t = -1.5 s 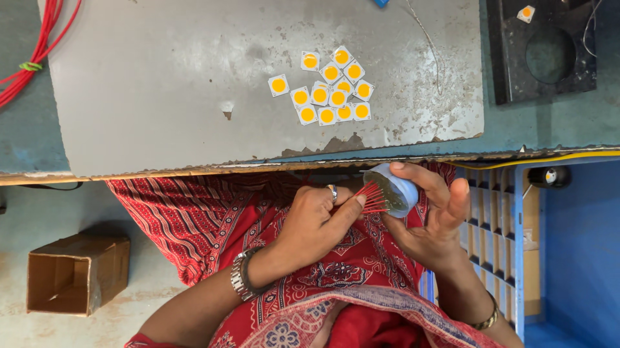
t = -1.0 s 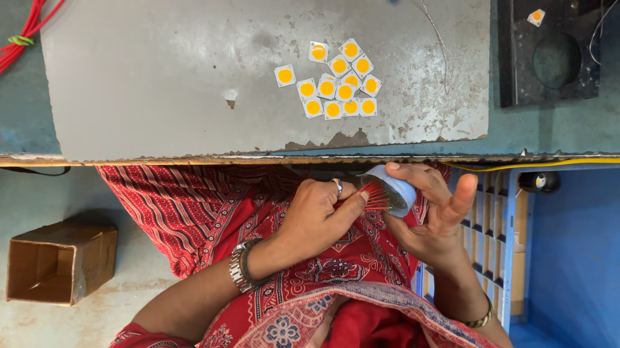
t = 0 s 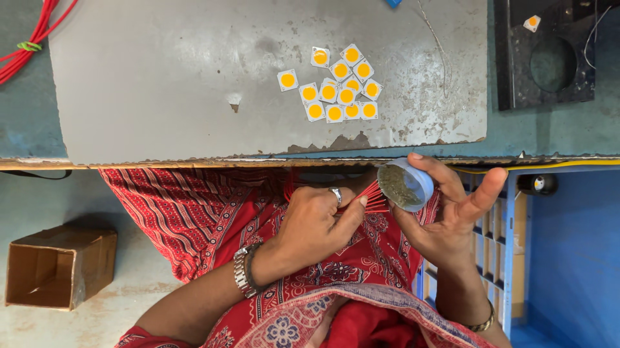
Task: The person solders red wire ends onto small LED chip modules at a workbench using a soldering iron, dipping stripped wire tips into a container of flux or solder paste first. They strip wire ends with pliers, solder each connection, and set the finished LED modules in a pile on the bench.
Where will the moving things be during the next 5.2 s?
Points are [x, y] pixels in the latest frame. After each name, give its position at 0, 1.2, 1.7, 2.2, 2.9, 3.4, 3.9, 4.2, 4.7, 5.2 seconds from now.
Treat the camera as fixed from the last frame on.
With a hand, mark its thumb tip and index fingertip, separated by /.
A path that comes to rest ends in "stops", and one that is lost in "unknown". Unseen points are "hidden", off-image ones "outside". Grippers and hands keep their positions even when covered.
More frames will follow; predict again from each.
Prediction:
small blue flux cup: [405, 185] [389, 193] [380, 198] [375, 201] [385, 194] [376, 197] [394, 188] [391, 191] [398, 190] [391, 191]
bunch of loose red wires: [371, 199] [350, 205] [346, 206] [345, 207] [342, 201] [342, 202] [345, 198] stops
left hand: [360, 202]/[344, 215] [343, 203]/[333, 212] [344, 206]/[336, 212] [345, 210]/[334, 216] [338, 203]/[331, 209] [341, 202]/[330, 212] [341, 199]/[334, 207] [345, 200]/[335, 206] [352, 201]/[344, 205] [349, 202]/[343, 204]
right hand: [392, 200]/[504, 175] [377, 209]/[479, 183] [369, 213]/[467, 197] [367, 213]/[462, 204] [375, 206]/[475, 195] [368, 210]/[462, 199] [383, 200]/[491, 191] [379, 202]/[486, 191] [388, 202]/[500, 194] [384, 206]/[492, 193]

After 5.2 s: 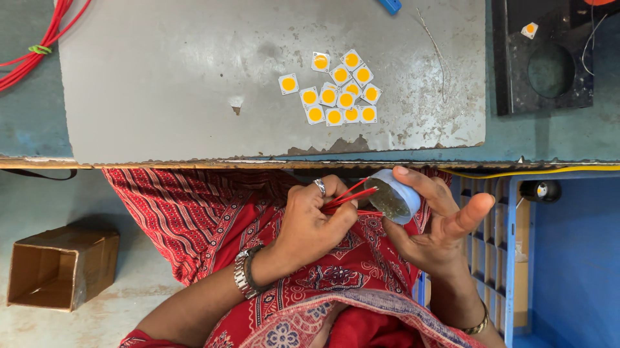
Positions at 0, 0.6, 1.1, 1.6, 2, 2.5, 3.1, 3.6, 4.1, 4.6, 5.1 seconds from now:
small blue flux cup: [392, 195] [387, 198] [406, 189] [409, 186] [400, 190] [396, 190] [396, 191] [392, 194] [389, 196] stops
bunch of loose red wires: [349, 197] [352, 198] [353, 194] [348, 184] [344, 186] [342, 186] [343, 187] [343, 192] [344, 199] [350, 202] [354, 202]
left hand: [351, 206]/[345, 207] [354, 204]/[340, 213] [354, 202]/[342, 209] [357, 193]/[351, 199] [353, 193]/[344, 201] [354, 197]/[350, 198] [349, 195]/[343, 201] [348, 200]/[339, 205] [346, 205]/[340, 207] [350, 210]/[344, 210] [356, 211]/[346, 212]
right hand: [386, 211]/[494, 197] [379, 210]/[485, 199] [394, 203]/[513, 194] [395, 198]/[512, 193] [387, 203]/[500, 194] [383, 204]/[490, 190] [382, 204]/[490, 191] [379, 207]/[484, 194] [377, 207]/[483, 198] [378, 209]/[486, 199] [379, 209]/[483, 206]

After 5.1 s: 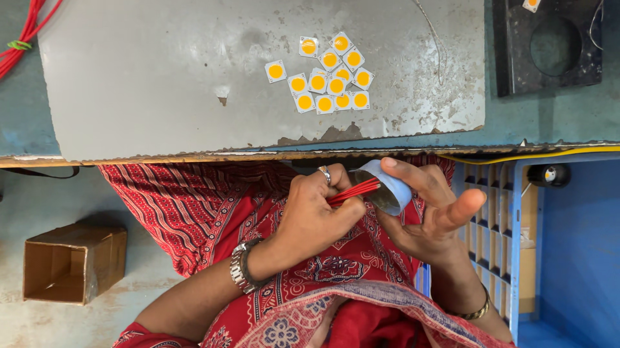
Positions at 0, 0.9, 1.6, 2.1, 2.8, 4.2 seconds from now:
small blue flux cup: [384, 187] [396, 174] [508, 108] outside outside outside
bunch of loose red wires: [353, 191] [341, 183] [54, 271] [145, 79] [156, 57] [220, 78]
white and yellow LED chip: [275, 71] [275, 71] [275, 71] [275, 71] [275, 71] [334, 105]
left hand: [355, 201]/[344, 201] [338, 191]/[328, 197] [178, 287]/[160, 273] [230, 73]/[217, 82] [248, 67]/[241, 61] [301, 125]/[309, 104]
right hand: [379, 197]/[482, 191] [382, 191]/[502, 178] [462, 134]/outside [444, 23]/outside [292, 120]/[276, 73] [341, 120]/[348, 110]

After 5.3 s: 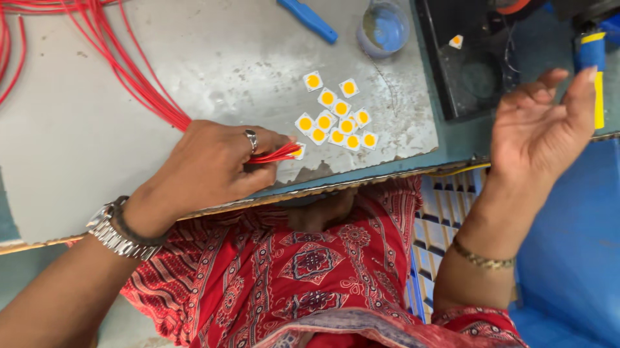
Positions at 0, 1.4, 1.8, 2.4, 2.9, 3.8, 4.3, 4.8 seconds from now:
yellow and blue soldering iron: [591, 58] [577, 160] [527, 154] [523, 152] [468, 171] [402, 165] [406, 165] [419, 158]
right hand: [595, 74]/[579, 77] [609, 160]/[569, 155] [543, 142]/[536, 142] [548, 144]/[536, 142] [490, 171]/[483, 156] [398, 158]/[407, 150] [399, 159]/[408, 152] [420, 156]/[430, 137]

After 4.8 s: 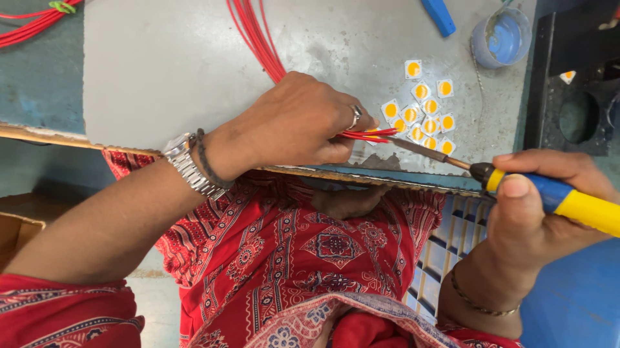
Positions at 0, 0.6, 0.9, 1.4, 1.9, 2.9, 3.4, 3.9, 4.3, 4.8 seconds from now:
bunch of loose red wires: [280, 76] [246, 53] [254, 59] [236, 44] [267, 80] [279, 81] stops
yellow and blue soldering iron: [506, 183] [439, 101] [432, 104] [419, 100] [426, 106] [533, 206] [492, 183] [484, 183] [494, 182] [486, 182]
white and yellow LED chip: [372, 135] [359, 23] [365, 64] [373, 80] stops
white and yellow LED chip: [390, 110] [390, 110] [370, 125] stops
left hand: [345, 144]/[364, 122] [336, 69]/[321, 68] [339, 104]/[326, 79] [328, 74]/[318, 67] [339, 134]/[348, 116] [349, 142]/[344, 121] [351, 142]/[341, 124] [352, 142]/[343, 126] [352, 142]/[341, 127] [352, 143]/[345, 123]
right hand: [514, 182]/[519, 165] [404, 119]/[420, 98] [383, 126]/[411, 105] [370, 126]/[400, 102] [375, 132]/[412, 107] [552, 213]/[544, 198] [505, 175]/[510, 172] [500, 174]/[504, 171] [501, 172]/[506, 172] [496, 175]/[505, 170]

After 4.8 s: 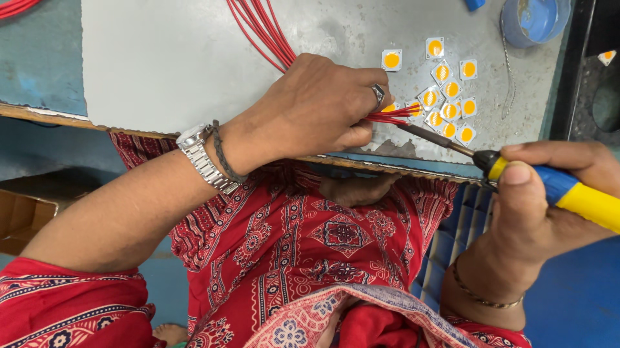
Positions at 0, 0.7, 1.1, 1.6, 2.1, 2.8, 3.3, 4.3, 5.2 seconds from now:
bunch of loose red wires: [291, 62] [277, 51] [287, 61] [283, 60] [287, 59] [287, 63] [289, 60] [291, 66] [295, 68]
yellow and blue soldering iron: [510, 172] [489, 128] [473, 99] [459, 102] [459, 103] [459, 101] [478, 90] [542, 181] [502, 182]
white and yellow LED chip: [391, 60] [384, 7] [393, 17] [392, 23] stops
white and yellow LED chip: [388, 108] [406, 26] [399, 49] [394, 57] stops
white and yellow LED chip: [414, 109] [414, 109] [406, 109] [394, 115] stops
left hand: [365, 128]/[359, 107] [371, 83]/[362, 70] [372, 108]/[383, 87] [360, 122]/[357, 101] [364, 120]/[367, 104] [360, 127]/[376, 106] [364, 128]/[375, 103] [366, 133]/[378, 106] [370, 132]/[362, 112]
right hand: [522, 164]/[531, 159] [457, 145]/[476, 131] [400, 126]/[458, 104] [392, 125]/[446, 103] [391, 125]/[447, 103] [388, 124]/[447, 103] [408, 127]/[466, 100] [568, 186]/[559, 171] [505, 174]/[511, 166]

